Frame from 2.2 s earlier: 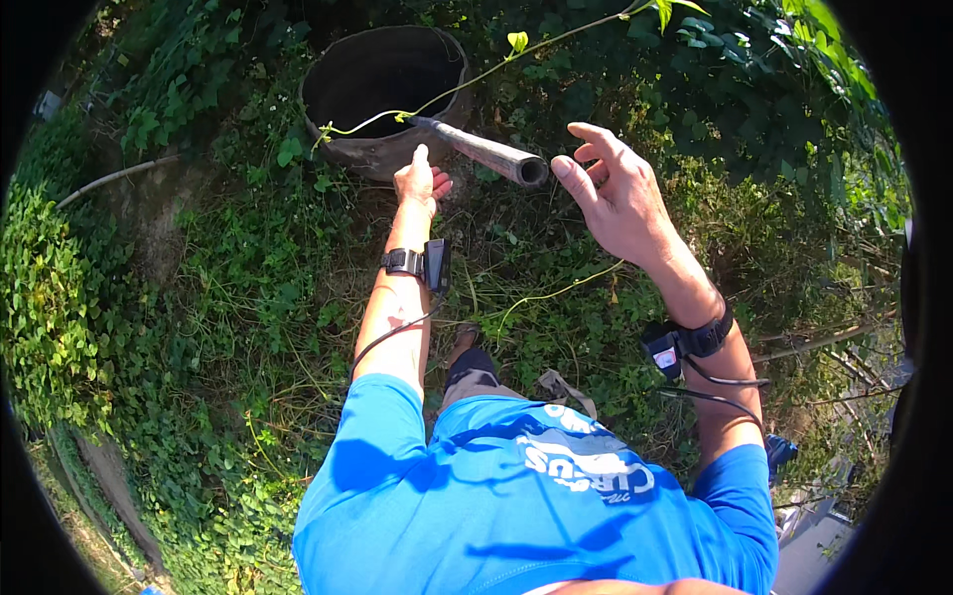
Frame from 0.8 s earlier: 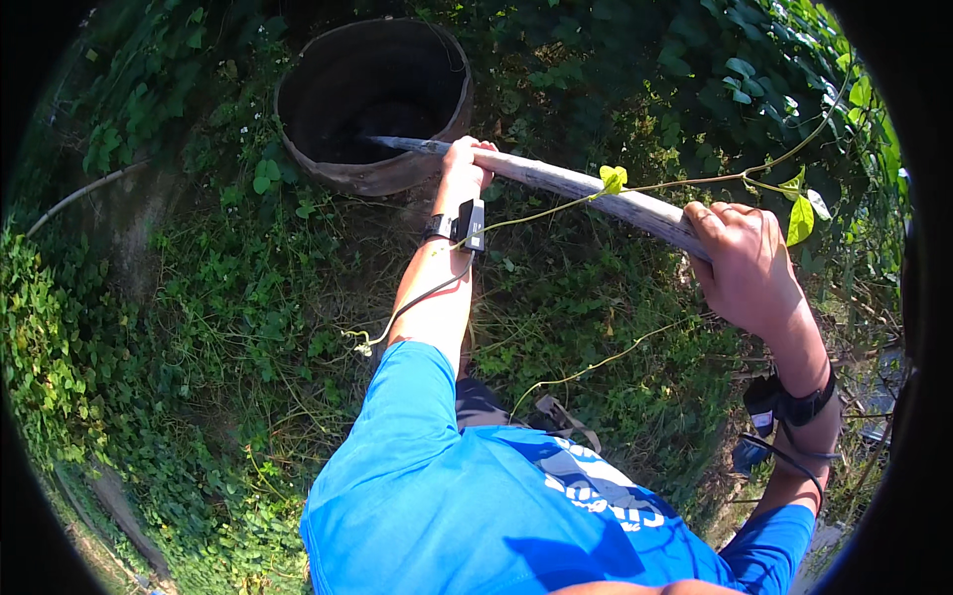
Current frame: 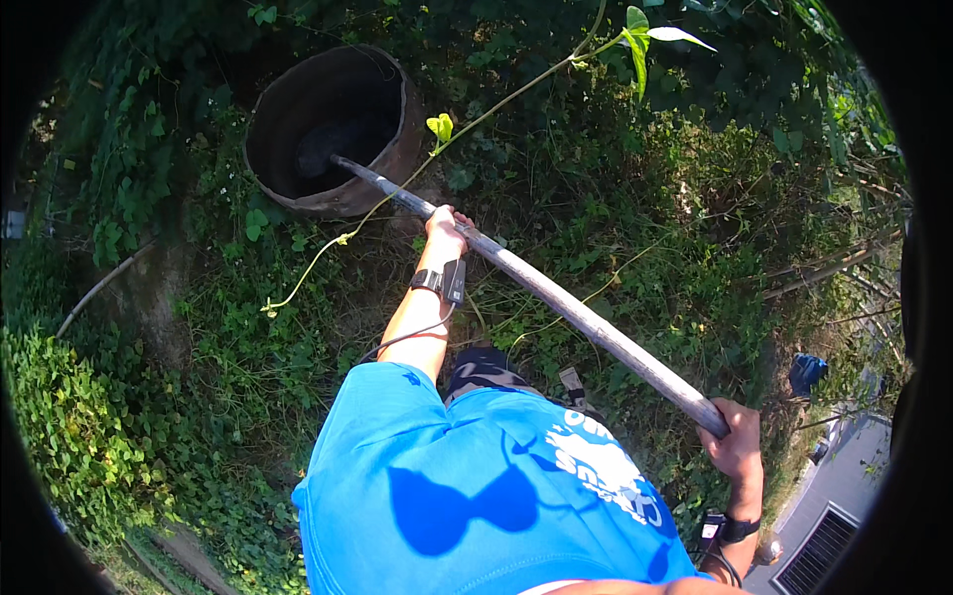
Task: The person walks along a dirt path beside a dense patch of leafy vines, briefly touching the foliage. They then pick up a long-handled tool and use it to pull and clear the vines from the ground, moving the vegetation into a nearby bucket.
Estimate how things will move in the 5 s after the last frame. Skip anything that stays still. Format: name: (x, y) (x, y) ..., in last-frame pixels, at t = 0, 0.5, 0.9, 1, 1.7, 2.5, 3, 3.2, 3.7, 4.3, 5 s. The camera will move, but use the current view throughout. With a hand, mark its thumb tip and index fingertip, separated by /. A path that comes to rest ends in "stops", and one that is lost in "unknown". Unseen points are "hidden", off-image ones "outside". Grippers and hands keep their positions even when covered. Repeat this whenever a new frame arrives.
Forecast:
long wooden-handled scoop: (499, 256) (674, 411) (710, 493) (706, 509) (693, 532) (759, 510) (790, 494) (803, 481) (819, 465) (818, 456) (794, 488)
left hand: (448, 207)/(450, 211) (569, 288)/(567, 292) (671, 405)/(670, 402) (685, 440)/(684, 437) (700, 522)/(698, 518) (748, 490)/(749, 486) (779, 470)/(780, 467) (792, 458)/(793, 457) (813, 439)/(814, 436) (813, 431)/(813, 428) (784, 475)/(784, 474)
right hand: (702, 431)/(713, 406) (721, 514)/(728, 514) (691, 580)/(699, 580) outside outside outside (726, 582)/(729, 585) (752, 559)/(755, 562) (785, 513)/(783, 519) (786, 488)/(780, 494) (754, 576)/(759, 574)

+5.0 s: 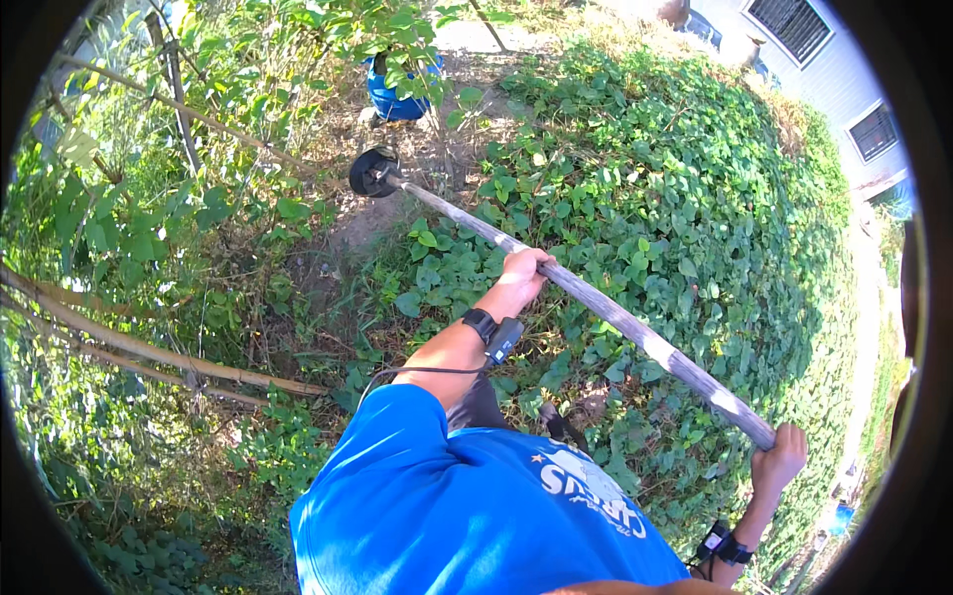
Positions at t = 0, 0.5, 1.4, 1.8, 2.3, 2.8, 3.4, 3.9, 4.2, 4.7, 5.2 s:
long wooden-handled scoop: (569, 281) (592, 493) outside outside outside outside outside outside outside outside outside
left hand: (544, 254)/(541, 251) (575, 488)/(576, 483) outside outside outside outside outside outside outside outside outside
right hand: (776, 444)/(780, 441) (850, 483)/(852, 482) (529, 581)/(505, 594) (447, 594)/(416, 582) outside outside outside outside outside outside outside

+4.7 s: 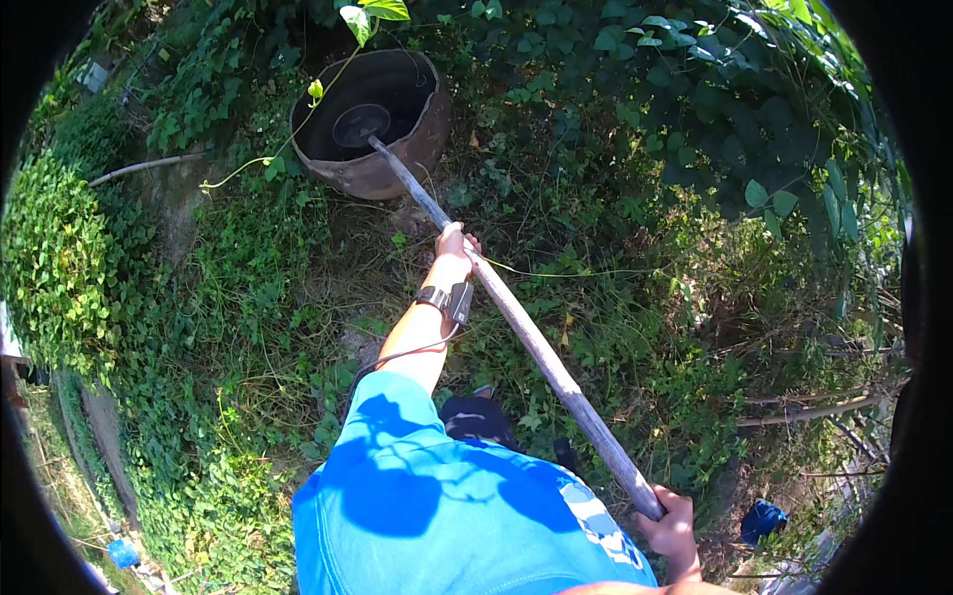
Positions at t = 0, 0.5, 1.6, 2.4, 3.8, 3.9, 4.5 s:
long wooden-handled scoop: (491, 283) (601, 410) outside outside outside outside outside
left hand: (458, 221)/(460, 230) (585, 349)/(582, 349) outside (718, 591)/(719, 590) (732, 592)/(733, 590) (732, 592)/(732, 590) outside
right hand: (635, 519)/(644, 493) (665, 584)/(674, 582) unknown

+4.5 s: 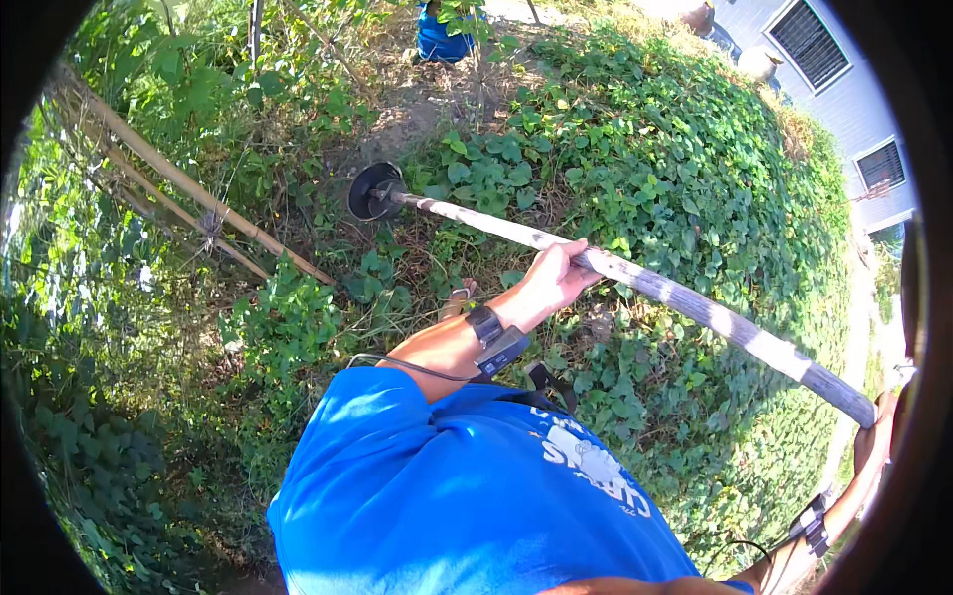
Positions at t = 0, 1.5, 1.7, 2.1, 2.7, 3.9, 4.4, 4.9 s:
long wooden-handled scoop: (608, 265) outside outside outside outside outside outside outside
left hand: (583, 241)/(586, 243) outside/(256, 594) outside outside outside outside outside outside
right hand: (864, 435)/(868, 422) (298, 562)/(269, 548) outside outside outside outside outside outside/(297, 590)

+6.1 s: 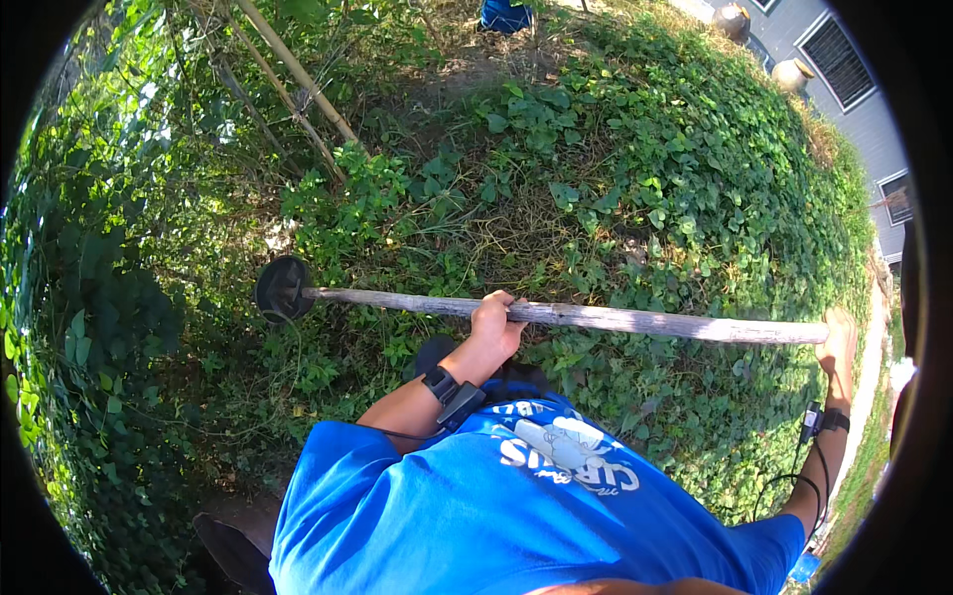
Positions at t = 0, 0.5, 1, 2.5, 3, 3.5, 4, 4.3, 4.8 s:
long wooden-handled scoop: (539, 312) (592, 274) (583, 210) (679, 110) (676, 62) (666, 23) (637, 2) outside outside
left hand: (507, 296)/(504, 295) (584, 251)/(581, 249) (573, 202)/(571, 201) (677, 113)/(673, 113) (669, 67)/(666, 66) (651, 28)/(649, 29) (626, 6)/(625, 8) outside outside
right hand: (826, 331)/(830, 329) (794, 474)/(798, 471) (786, 416)/(789, 411) (787, 248)/(803, 256) (768, 148)/(769, 157) (747, 78)/(748, 85) (714, 33)/(717, 39) (705, 22)/(708, 23) (692, 16)/(694, 14)

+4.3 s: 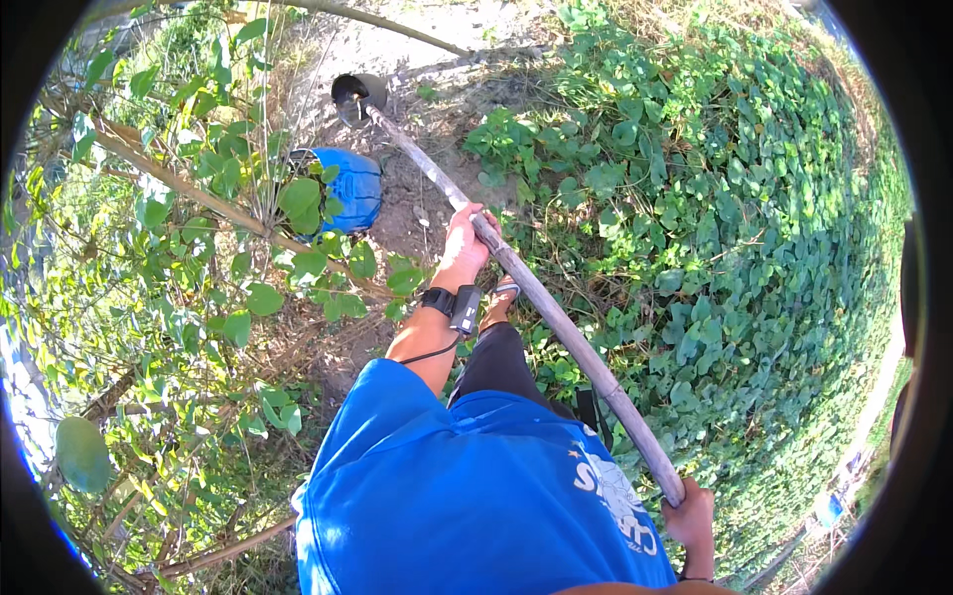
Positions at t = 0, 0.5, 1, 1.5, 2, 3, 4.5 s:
long wooden-handled scoop: (503, 254) (477, 231) (471, 222) (510, 286) (581, 503) (551, 588) outside
left hand: (478, 205)/(480, 212) (438, 178)/(441, 186) (421, 167)/(427, 177) (485, 225)/(483, 228) (584, 434)/(583, 430) (593, 558)/(597, 556) outside
right hand: (668, 502)/(680, 496) (661, 462)/(671, 455) (670, 439)/(675, 433) (628, 499)/(639, 495) outside outside outside

